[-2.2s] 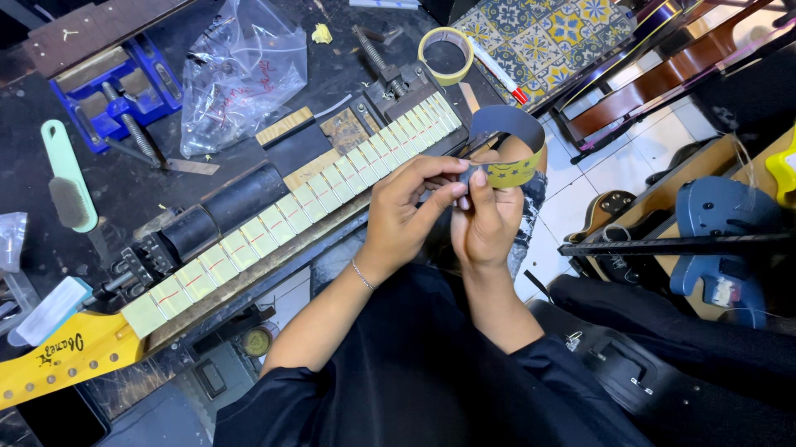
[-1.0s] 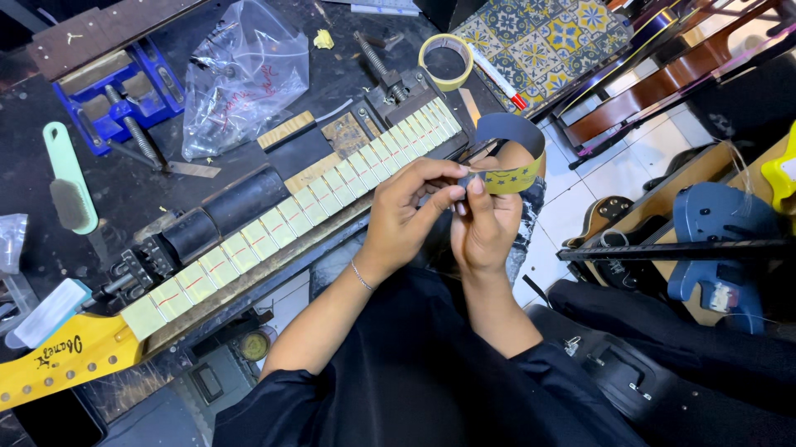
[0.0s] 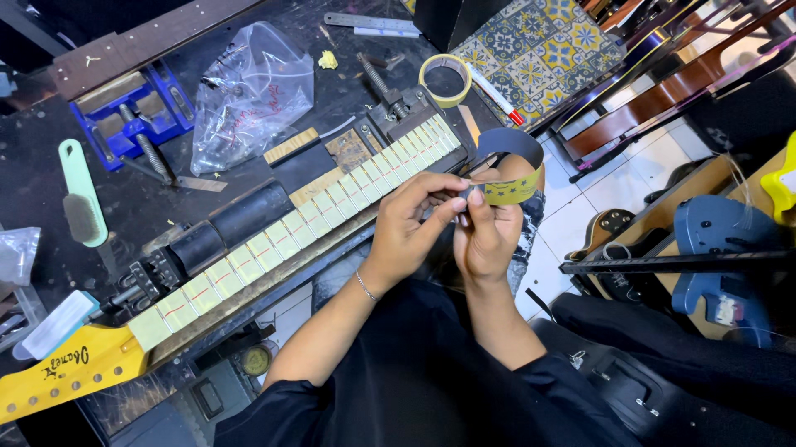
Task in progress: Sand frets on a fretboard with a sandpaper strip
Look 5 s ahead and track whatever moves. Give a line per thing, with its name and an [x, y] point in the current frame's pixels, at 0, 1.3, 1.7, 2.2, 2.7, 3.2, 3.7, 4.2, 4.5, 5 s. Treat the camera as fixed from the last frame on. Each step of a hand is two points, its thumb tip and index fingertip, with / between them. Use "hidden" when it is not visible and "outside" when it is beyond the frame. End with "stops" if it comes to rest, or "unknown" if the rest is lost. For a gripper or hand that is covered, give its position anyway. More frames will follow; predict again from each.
curled yellow-backed sandpaper strip: [512, 184] [516, 189] [519, 189] [509, 151] [493, 135] [486, 131] [480, 129] [468, 119] [441, 87] [439, 89]
left hand: [461, 199]/[463, 180] [465, 208]/[458, 169] [470, 208]/[462, 166] [390, 165]/[387, 143] [382, 172]/[375, 140] [379, 173]/[373, 144] stops
right hand: [474, 188]/[466, 183] [474, 198]/[474, 189] [478, 200]/[480, 192] [459, 156]/[466, 146] [447, 144]/[451, 142] [442, 142]/[448, 139] [439, 139]/[445, 137] [434, 129]/[439, 126] [421, 108]/[423, 109] [420, 109]/[422, 106]

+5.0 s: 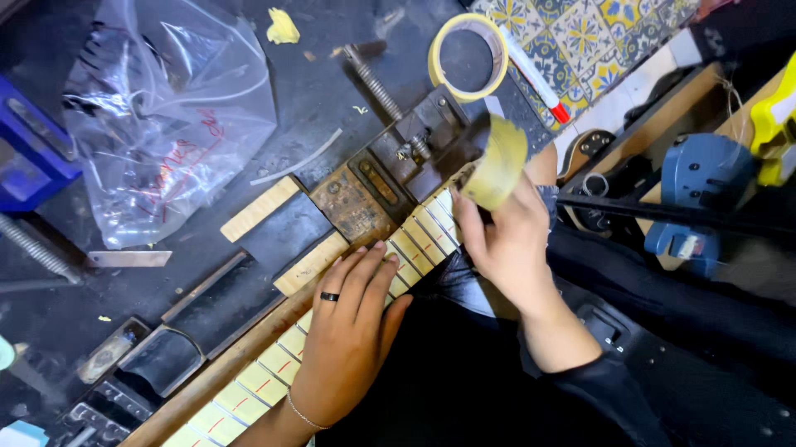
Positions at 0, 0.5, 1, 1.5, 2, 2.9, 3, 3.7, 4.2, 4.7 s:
curled yellow-backed sandpaper strip: [494, 164] [509, 188] [532, 215] [523, 209] [502, 176] [535, 214] [528, 207] [510, 181] [536, 213] [527, 207]
right hand: [463, 193]/[466, 189] [472, 209]/[474, 199] [486, 228]/[491, 223] [479, 226]/[484, 217] [465, 204]/[464, 197] [485, 227]/[487, 222] [481, 219]/[484, 213] [466, 203]/[473, 195] [484, 227]/[489, 223] [479, 226]/[483, 219]

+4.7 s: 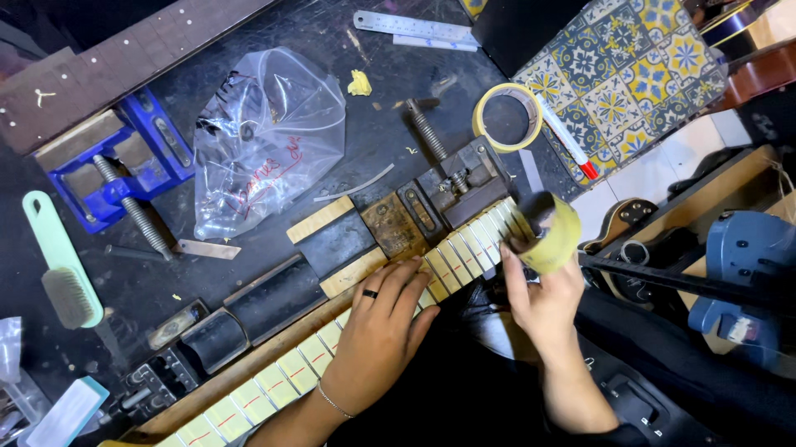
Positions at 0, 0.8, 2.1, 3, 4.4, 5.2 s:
curled yellow-backed sandpaper strip: [550, 237] [568, 268] [554, 247] [578, 258] [591, 258] [533, 195]
left hand: [436, 308]/[429, 277] [439, 303]/[431, 271] [360, 362]/[363, 288] stops
right hand: [505, 250]/[509, 245] [524, 278]/[530, 274] [500, 254]/[500, 248] [520, 254]/[522, 252] [517, 258]/[521, 254] [492, 213]/[496, 214]

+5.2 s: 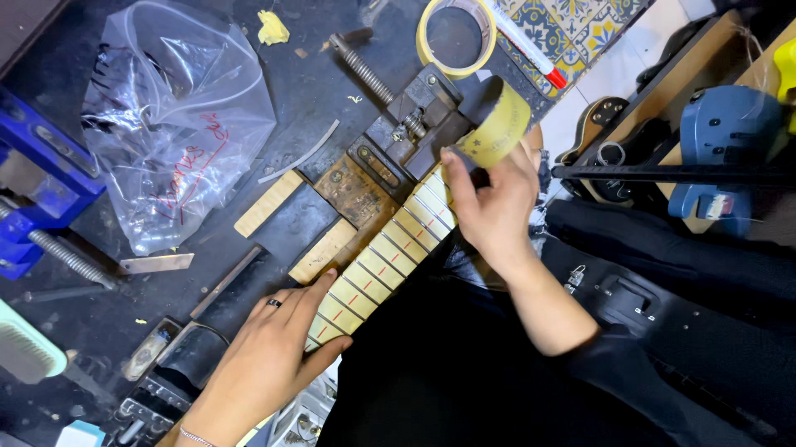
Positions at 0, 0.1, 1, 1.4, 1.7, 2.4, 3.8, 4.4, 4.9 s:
curled yellow-backed sandpaper strip: [496, 125] [502, 128] [542, 175] [533, 161] [502, 129] [493, 122] [540, 166] [520, 161] [530, 172]
right hand: [454, 158]/[459, 156] [460, 162]/[467, 155] [491, 185]/[493, 180] [476, 182]/[485, 165] [456, 158]/[474, 125] [456, 156]/[468, 127] [488, 181]/[492, 170] [474, 178]/[479, 160] [484, 185]/[491, 168]

